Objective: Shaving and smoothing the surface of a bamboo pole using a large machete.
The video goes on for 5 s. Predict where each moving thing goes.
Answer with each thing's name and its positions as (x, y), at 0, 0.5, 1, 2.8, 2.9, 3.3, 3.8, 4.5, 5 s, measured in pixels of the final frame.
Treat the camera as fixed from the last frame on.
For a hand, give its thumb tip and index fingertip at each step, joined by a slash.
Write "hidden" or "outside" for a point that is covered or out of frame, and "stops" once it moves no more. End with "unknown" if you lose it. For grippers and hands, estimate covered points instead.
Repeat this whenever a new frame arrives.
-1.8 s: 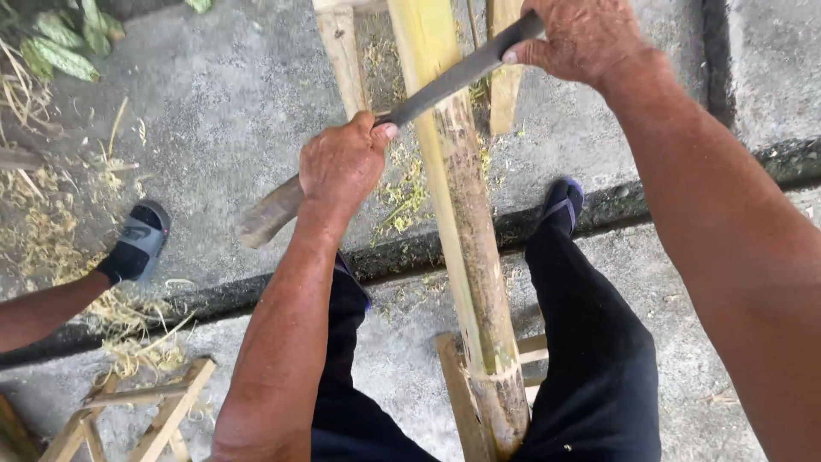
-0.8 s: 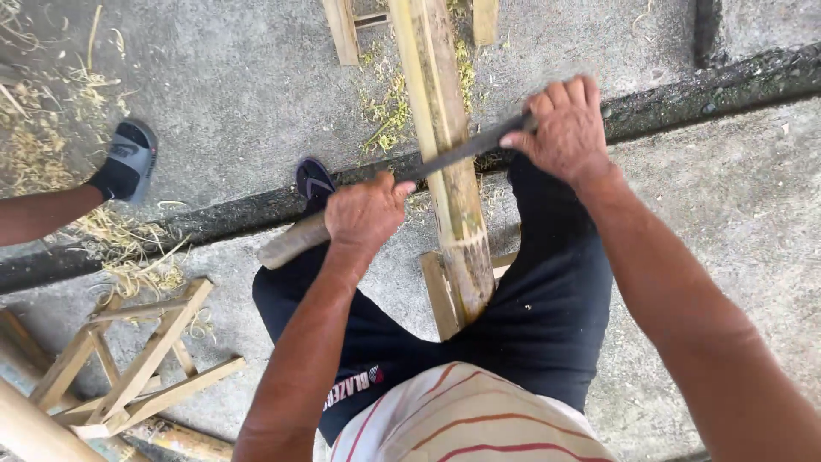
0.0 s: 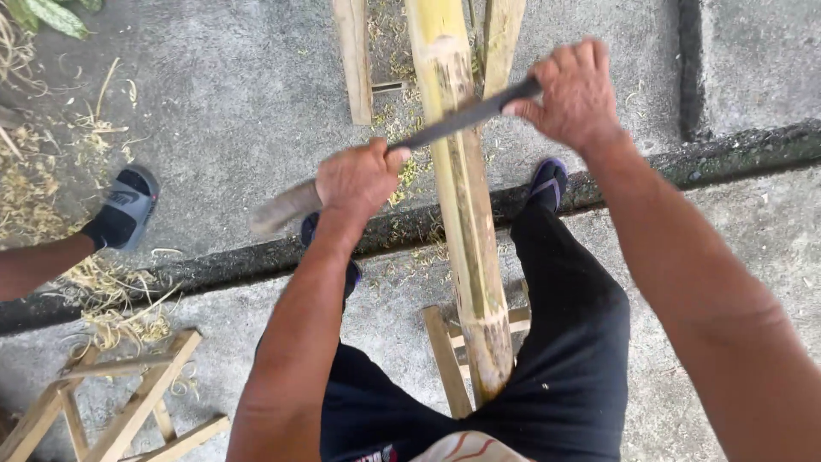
machete with wooden handle: (410, 141) (402, 60) (401, 118) (408, 101) (410, 110) (441, 245) (443, 297) (398, 49) (401, 62)
left hand: (405, 152)/(380, 171) (400, 68)/(374, 76) (400, 127)/(373, 142) (403, 108)/(376, 120) (405, 119)/(377, 129) (435, 253)/(405, 262) (442, 305)/(420, 306) (394, 54)/(366, 64) (401, 65)/(374, 79)

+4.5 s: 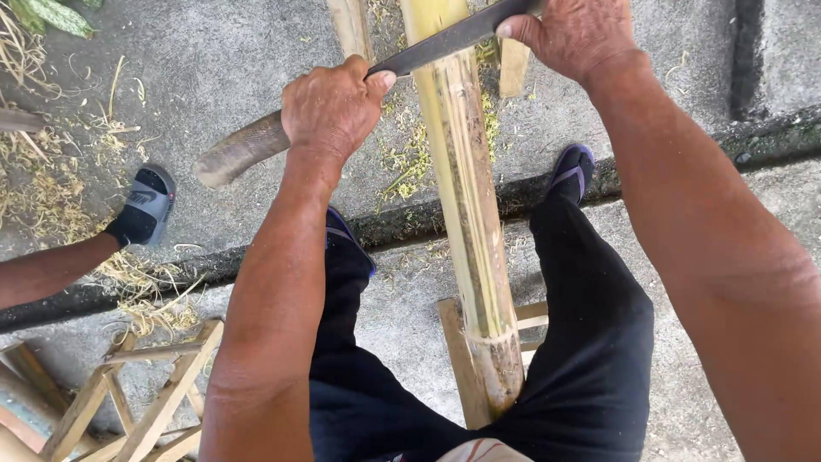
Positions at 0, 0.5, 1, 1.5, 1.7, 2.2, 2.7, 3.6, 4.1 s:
machete with wooden handle: (395, 65) (399, 80) (409, 109) (426, 202) (407, 133) (391, 129) (396, 139) (420, 204) (407, 107)
left hand: (389, 75)/(361, 84) (397, 87)/(370, 101) (405, 116)/(381, 126) (417, 197)/(393, 212) (403, 144)/(376, 163) (384, 135)/(362, 143) (393, 149)/(372, 169) (418, 212)/(395, 216) (407, 132)/(379, 143)
right hand: (495, 38)/(522, 6) (496, 57)/(522, 18) (507, 89)/(539, 41) (520, 181)/(554, 134) (514, 102)/(546, 63) (498, 77)/(522, 35) (494, 101)/(523, 58) (514, 183)/(540, 138) (503, 94)/(527, 59)

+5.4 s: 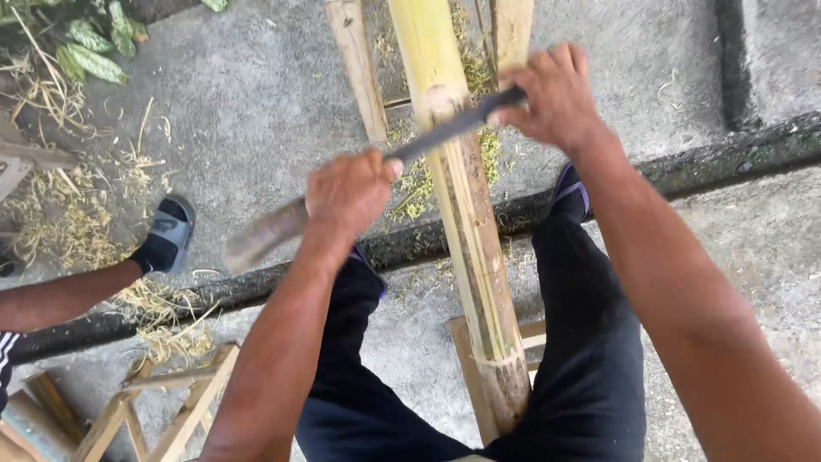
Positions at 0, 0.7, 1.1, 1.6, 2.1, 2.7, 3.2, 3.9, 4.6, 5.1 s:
machete with wooden handle: (402, 154) (424, 239) (449, 334) (407, 186) (424, 256) (400, 168) (401, 187) (377, 196) (383, 167) (416, 291)
left hand: (394, 158)/(371, 168) (423, 251)/(400, 253) (445, 349)/(426, 353) (402, 197)/(380, 209) (415, 266)/(393, 277) (398, 177)/(378, 192) (401, 199)/(383, 213) (373, 198)/(362, 219) (381, 175)/(363, 198) (415, 300)/(391, 309)
right hand: (491, 124)/(497, 82) (513, 213)/(529, 166) (533, 313)/(545, 271) (500, 158)/(518, 115) (507, 233)/(532, 188) (494, 132)/(511, 89) (492, 156)/(514, 115) (463, 147)/(478, 114) (474, 117)/(502, 90) (504, 265)/(521, 227)

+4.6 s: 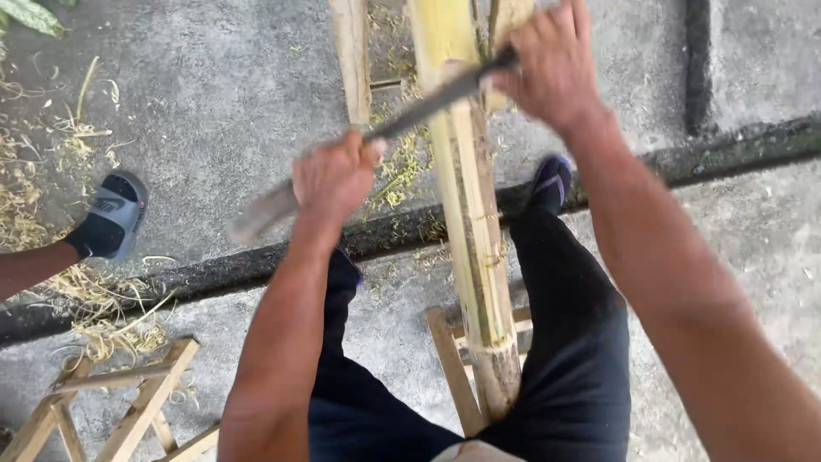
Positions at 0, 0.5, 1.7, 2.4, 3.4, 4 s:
machete with wooden handle: (385, 132) (418, 263) (410, 216) (431, 275) (447, 311) (440, 329)
left hand: (383, 140)/(362, 166) (416, 272)/(390, 282) (400, 224)/(378, 240) (432, 286)/(405, 294) (450, 323)/(423, 327) (442, 337)/(421, 339)
right hand: (482, 83)/(511, 56) (509, 236)/(527, 198) (497, 190)/(524, 154) (519, 248)/(537, 210) (526, 285)/(538, 253) (532, 288)/(546, 261)

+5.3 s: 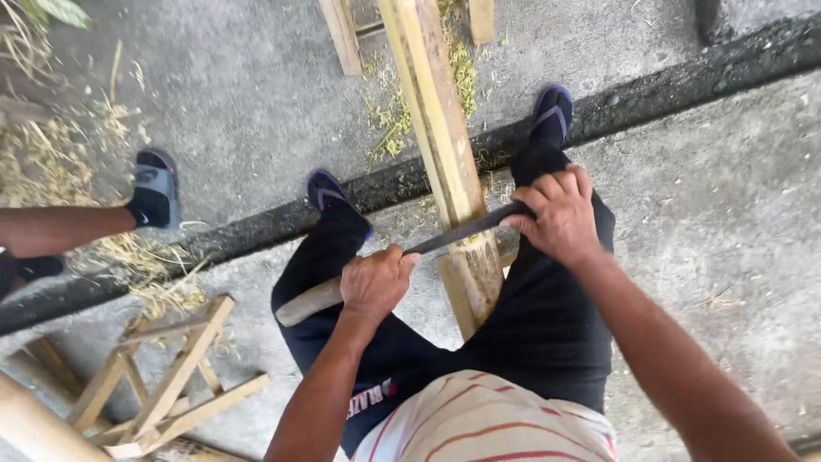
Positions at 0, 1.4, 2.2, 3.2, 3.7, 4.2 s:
machete with wooden handle: (418, 249) (416, 226) (425, 192) (428, 210) (418, 185) (426, 196)
left hand: (414, 252)/(394, 257) (413, 231)/(394, 237) (426, 214)/(405, 226) (422, 227)/(406, 223) (416, 191)/(395, 205) (412, 231)/(395, 245)
right hand: (503, 215)/(517, 183) (502, 187)/(518, 159) (496, 164)/(511, 128) (506, 184)/(526, 153) (497, 151)/(514, 116) (519, 223)/(544, 189)

